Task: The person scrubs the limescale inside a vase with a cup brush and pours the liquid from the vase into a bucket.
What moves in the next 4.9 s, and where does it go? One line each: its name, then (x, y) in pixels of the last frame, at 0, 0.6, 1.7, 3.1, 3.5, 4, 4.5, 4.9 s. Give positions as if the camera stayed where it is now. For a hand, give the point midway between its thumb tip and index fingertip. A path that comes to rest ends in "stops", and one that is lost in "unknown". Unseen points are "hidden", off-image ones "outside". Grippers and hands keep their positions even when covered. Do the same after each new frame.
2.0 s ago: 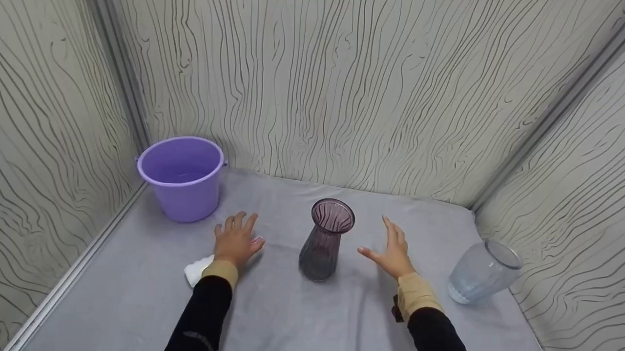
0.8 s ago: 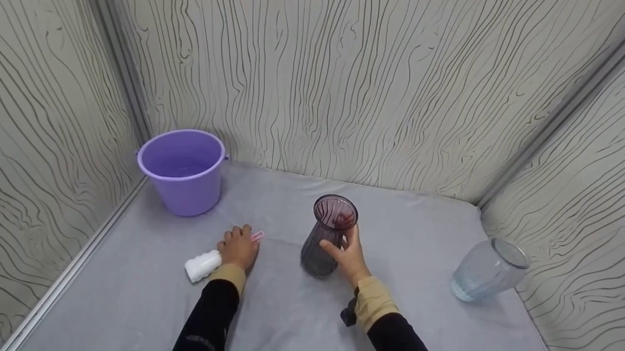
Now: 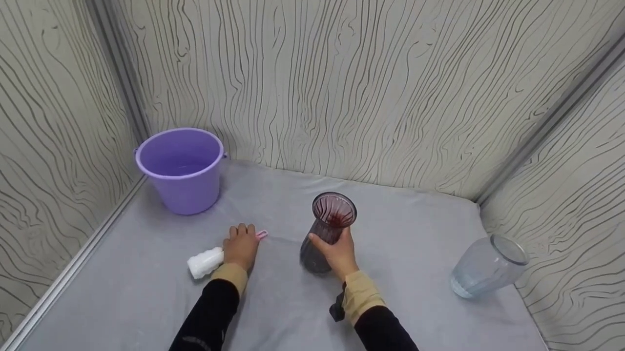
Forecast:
white sponge cup brush with pink handle: (217, 256) (255, 217) (320, 186) (334, 198) (337, 204) (332, 212) (331, 215) hidden
left hand: (263, 242) (277, 215) (319, 177) (347, 186) (351, 193) (345, 209) (343, 212) (345, 215)

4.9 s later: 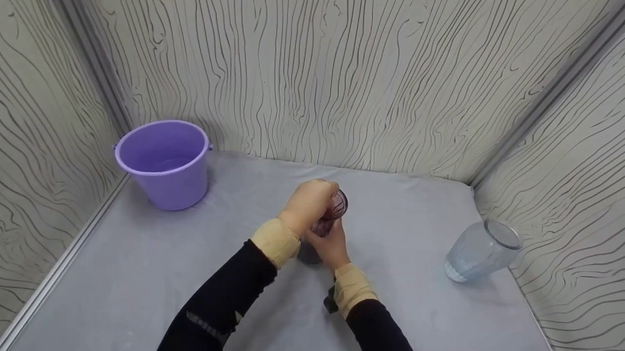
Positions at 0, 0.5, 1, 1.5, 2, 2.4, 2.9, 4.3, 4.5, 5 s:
left hand: (336, 206) (335, 215) (334, 213) (332, 218) (337, 214) (334, 214) (329, 218) (336, 221) stops

